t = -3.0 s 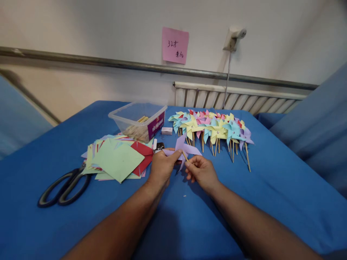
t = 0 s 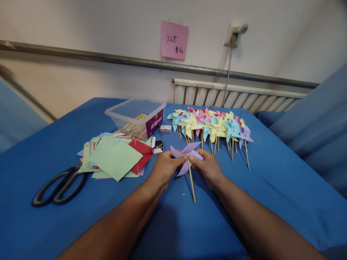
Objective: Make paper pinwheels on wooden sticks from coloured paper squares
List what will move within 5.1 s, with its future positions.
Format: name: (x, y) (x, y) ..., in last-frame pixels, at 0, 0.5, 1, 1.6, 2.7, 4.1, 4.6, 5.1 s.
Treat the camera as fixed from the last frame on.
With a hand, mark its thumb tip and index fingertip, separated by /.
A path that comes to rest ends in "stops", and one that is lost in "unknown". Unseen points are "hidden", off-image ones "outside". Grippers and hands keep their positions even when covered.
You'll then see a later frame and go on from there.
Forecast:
purple paper pinwheel on a wooden stick: (187, 155) (186, 155) (187, 155) (188, 156) (188, 156) (178, 146) (175, 144) (180, 142)
left hand: (190, 156)/(187, 154) (189, 154)/(185, 155) (189, 154)/(185, 155) (191, 156)/(187, 156) (190, 156)/(186, 157) (179, 145)/(172, 147) (175, 142)/(170, 146) (178, 146)/(174, 141)
right hand: (189, 156)/(192, 159) (189, 156)/(192, 161) (190, 156)/(190, 160) (190, 155)/(193, 159) (190, 157)/(192, 159) (181, 163)/(185, 168) (180, 163)/(181, 174) (179, 162)/(178, 175)

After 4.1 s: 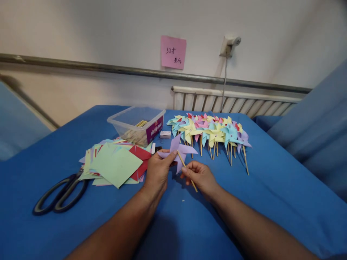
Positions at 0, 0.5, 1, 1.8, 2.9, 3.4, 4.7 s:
purple paper pinwheel on a wooden stick: (178, 152) (175, 150) (180, 148) (183, 145) (185, 148) (180, 153) (188, 163)
left hand: (178, 151)/(172, 153) (175, 149)/(170, 152) (178, 153)/(174, 147) (177, 153)/(177, 146) (181, 153)/(180, 156) (180, 153)/(177, 156) (190, 163)/(188, 160)
right hand: (181, 169)/(184, 173) (180, 169)/(182, 180) (179, 167)/(178, 181) (182, 166)/(186, 174) (179, 170)/(179, 176) (176, 174)/(177, 180) (196, 157)/(197, 164)

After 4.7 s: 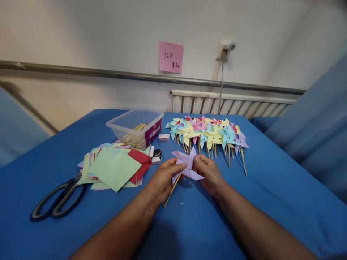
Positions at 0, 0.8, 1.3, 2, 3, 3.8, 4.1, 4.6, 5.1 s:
right hand: (194, 159)/(195, 166) (191, 164)/(185, 157) (189, 168)/(183, 161) (182, 174)/(184, 157) (182, 174)/(183, 159) (186, 170)/(186, 157) (196, 158)/(195, 155) (190, 167)/(191, 158) (193, 165)/(192, 156)

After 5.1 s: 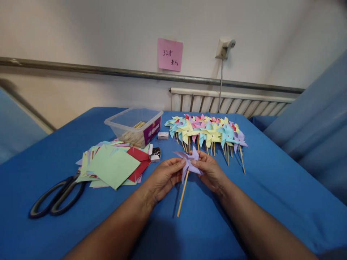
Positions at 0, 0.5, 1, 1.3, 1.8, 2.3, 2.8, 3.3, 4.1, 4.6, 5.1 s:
purple paper pinwheel on a wooden stick: (189, 163) (187, 165) (189, 164) (189, 167) (190, 168) (189, 168) (191, 169) (191, 169) (192, 171) (190, 170) (185, 160)
left hand: (188, 162)/(188, 163) (186, 160)/(187, 162) (191, 164)/(186, 163) (192, 166)/(188, 165) (193, 166)/(190, 166) (195, 168)/(193, 166) (195, 169)/(194, 168) (195, 170)/(192, 169) (195, 169)/(191, 172) (195, 172)/(191, 170) (185, 160)/(185, 159)
right hand: (192, 163)/(191, 154) (188, 164)/(190, 155) (192, 162)/(193, 153) (190, 166)/(189, 158) (189, 164)/(188, 161) (192, 158)/(191, 162) (192, 158)/(192, 162) (191, 159)/(191, 163) (189, 163)/(189, 165) (190, 162)/(188, 166) (195, 154)/(192, 156)

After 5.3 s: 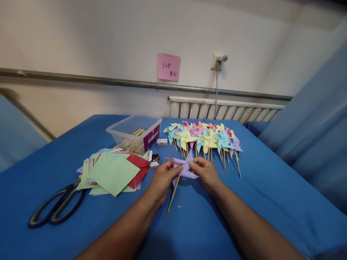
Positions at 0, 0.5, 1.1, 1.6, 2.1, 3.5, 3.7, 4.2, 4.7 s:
purple paper pinwheel on a wooden stick: (184, 166) (177, 162) (174, 161) (174, 162) (174, 161) (193, 139) stops
left hand: (185, 166)/(183, 165) (177, 162)/(175, 161) (175, 161)/(173, 158) (174, 160)/(172, 160) (174, 159)/(171, 158) (180, 166)/(179, 164) (183, 169)/(182, 166) (185, 173)/(183, 171) (155, 175)/(153, 170)
right hand: (190, 163)/(191, 167) (190, 161)/(187, 163) (177, 175)/(181, 172) (171, 187)/(176, 185) (171, 185)/(176, 185) (190, 155)/(192, 159) (192, 155)/(193, 159) (193, 156)/(196, 162) unknown

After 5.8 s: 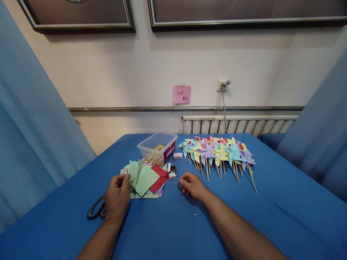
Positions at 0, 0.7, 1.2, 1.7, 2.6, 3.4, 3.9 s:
light green paper square: (144, 179) (187, 156) (187, 164) (195, 170) (192, 172) (192, 172) (189, 171)
left hand: (130, 176)/(128, 177) (178, 156)/(178, 157) (180, 163)/(176, 162) (186, 172)/(188, 170) (189, 170)/(188, 170) stops
right hand: (178, 180)/(181, 182) (194, 169)/(189, 179) (201, 164)/(190, 175) (197, 168)/(192, 165) (194, 172)/(192, 173) (192, 174)/(193, 177) (196, 170)/(192, 177)

